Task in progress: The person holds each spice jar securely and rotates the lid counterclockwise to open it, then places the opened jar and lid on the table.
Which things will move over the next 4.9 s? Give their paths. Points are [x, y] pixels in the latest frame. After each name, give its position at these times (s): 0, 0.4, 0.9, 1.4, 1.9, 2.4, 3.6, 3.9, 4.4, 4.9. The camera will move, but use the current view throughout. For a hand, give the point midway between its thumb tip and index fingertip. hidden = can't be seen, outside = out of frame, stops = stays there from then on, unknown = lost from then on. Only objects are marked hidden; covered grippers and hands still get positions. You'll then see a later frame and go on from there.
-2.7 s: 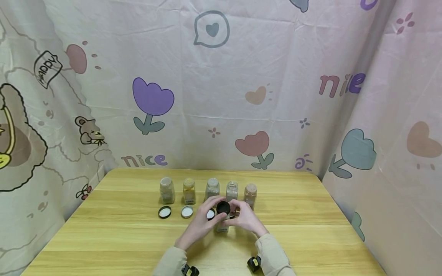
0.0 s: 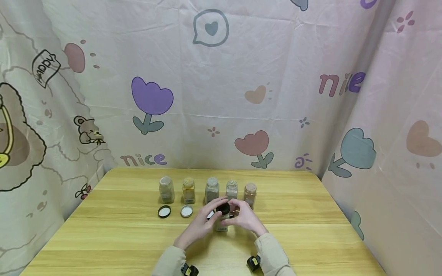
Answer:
glass jar of pale spice: [222, 221] [222, 221] [222, 220] [222, 220] [225, 218] [231, 219] [252, 219] [257, 219] [264, 212] [269, 202]
right hand: [218, 219] [218, 219] [218, 218] [218, 219] [220, 220] [226, 222] [249, 222] [255, 221] [261, 214] [267, 201]

